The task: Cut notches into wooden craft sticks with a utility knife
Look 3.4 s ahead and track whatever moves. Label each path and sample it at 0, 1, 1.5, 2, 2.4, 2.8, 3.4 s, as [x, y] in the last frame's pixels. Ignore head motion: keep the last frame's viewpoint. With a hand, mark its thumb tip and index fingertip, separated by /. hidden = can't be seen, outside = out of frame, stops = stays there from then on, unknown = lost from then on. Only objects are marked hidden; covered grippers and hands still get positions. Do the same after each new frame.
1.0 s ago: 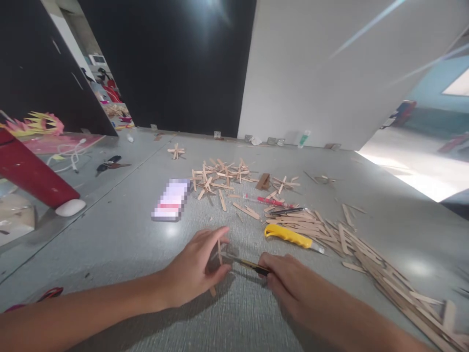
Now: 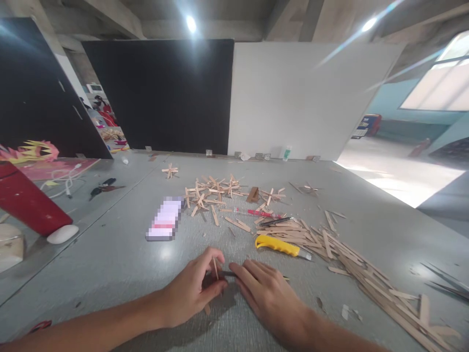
slim black craft knife: [233, 274] [237, 275] [235, 275] [235, 271] [236, 272] [236, 272] [246, 264]
notched wooden craft stick: [215, 272] [218, 273] [217, 272] [218, 275] [218, 276] [216, 277] [204, 279]
left hand: [224, 283]/[222, 269] [230, 284]/[216, 269] [229, 288]/[217, 272] [227, 277]/[216, 268] [228, 282]/[217, 270] [226, 284]/[216, 269] [221, 282]/[206, 268]
right hand: [237, 280]/[231, 281] [239, 278]/[242, 286] [238, 277]/[243, 286] [238, 276]/[241, 283] [239, 276]/[243, 282] [239, 275]/[245, 281] [249, 266]/[257, 276]

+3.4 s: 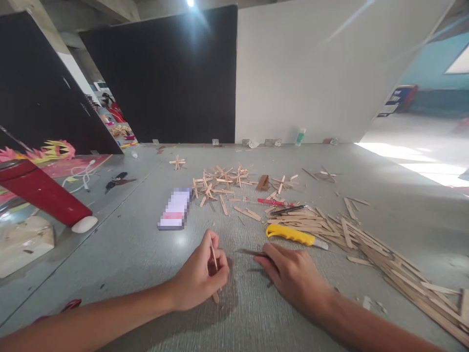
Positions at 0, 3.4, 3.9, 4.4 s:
slim black craft knife: [258, 254] [248, 251] stops
yellow utility knife: [294, 236] [263, 270] [280, 267] [288, 256]
notched wooden craft stick: [215, 268] [217, 237] [246, 294] [248, 302]
left hand: [232, 270]/[217, 257] [227, 239]/[225, 241] [240, 292]/[244, 307] [242, 301]/[245, 312]
right hand: [261, 256]/[270, 266] [267, 281]/[252, 276] [267, 291]/[259, 269] [270, 299]/[263, 267]

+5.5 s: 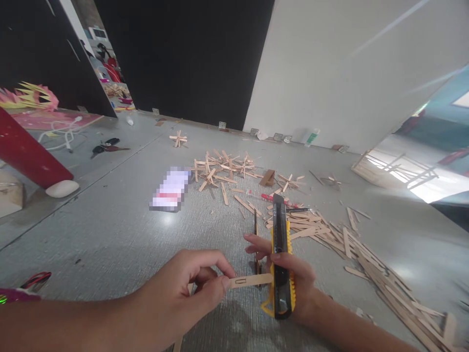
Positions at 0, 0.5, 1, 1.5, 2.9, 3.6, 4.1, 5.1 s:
yellow utility knife: [281, 257] [276, 252] [270, 228] [257, 244] [260, 259] [257, 260] [258, 258] [250, 259]
notched wooden craft stick: [243, 282] [239, 272] [222, 248] [223, 248] [225, 252] stops
left hand: [231, 278]/[231, 292] [229, 269]/[222, 283] [223, 248]/[216, 255] [224, 250]/[216, 254] [222, 251]/[214, 259] [223, 252]/[211, 257] [226, 250]/[213, 255] [221, 252]/[212, 259]
right hand: [253, 296]/[265, 265] [262, 273]/[261, 260] [264, 240]/[274, 210] [266, 250]/[256, 248] [285, 277]/[240, 251] [282, 282]/[240, 252] [291, 275]/[250, 258] [274, 274]/[244, 259]

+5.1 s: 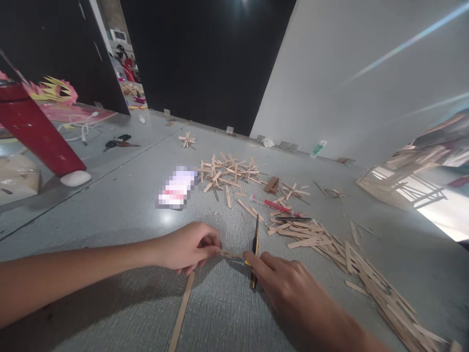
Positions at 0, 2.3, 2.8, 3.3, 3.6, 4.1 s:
yellow utility knife: [250, 262] [267, 276] [267, 276] [267, 276] [253, 266] [248, 261]

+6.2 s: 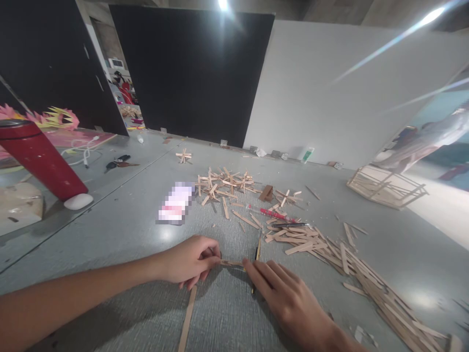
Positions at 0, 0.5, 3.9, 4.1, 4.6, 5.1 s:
yellow utility knife: [249, 267] [254, 268] [263, 274] [262, 273] [259, 263] [258, 266]
right hand: [263, 286]/[244, 263] [264, 285]/[243, 264] [277, 294]/[261, 280] [262, 275]/[249, 262] [264, 269]/[254, 262] [265, 270]/[253, 263]

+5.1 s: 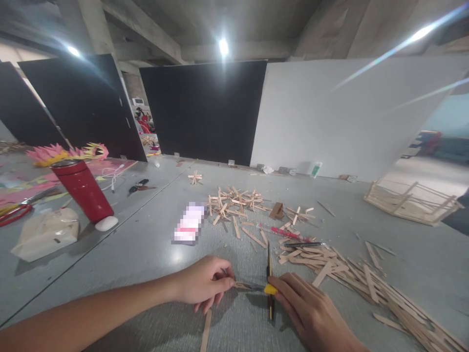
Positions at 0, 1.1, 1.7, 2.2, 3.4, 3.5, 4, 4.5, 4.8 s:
yellow utility knife: [273, 289] [282, 293] [268, 287] [262, 293] [264, 292] [264, 291] [273, 302] stops
left hand: [239, 286]/[230, 287] [238, 289]/[229, 288] [238, 278]/[232, 280] [240, 282]/[227, 285] [241, 284]/[227, 288] [242, 282]/[228, 288] [236, 282]/[220, 294] stops
right hand: [280, 294]/[267, 287] [285, 295]/[276, 287] [283, 303]/[265, 285] [285, 312]/[261, 292] [285, 309]/[264, 290] [287, 309]/[264, 289] [288, 323]/[264, 296] [286, 316]/[262, 290] [287, 316]/[263, 291]

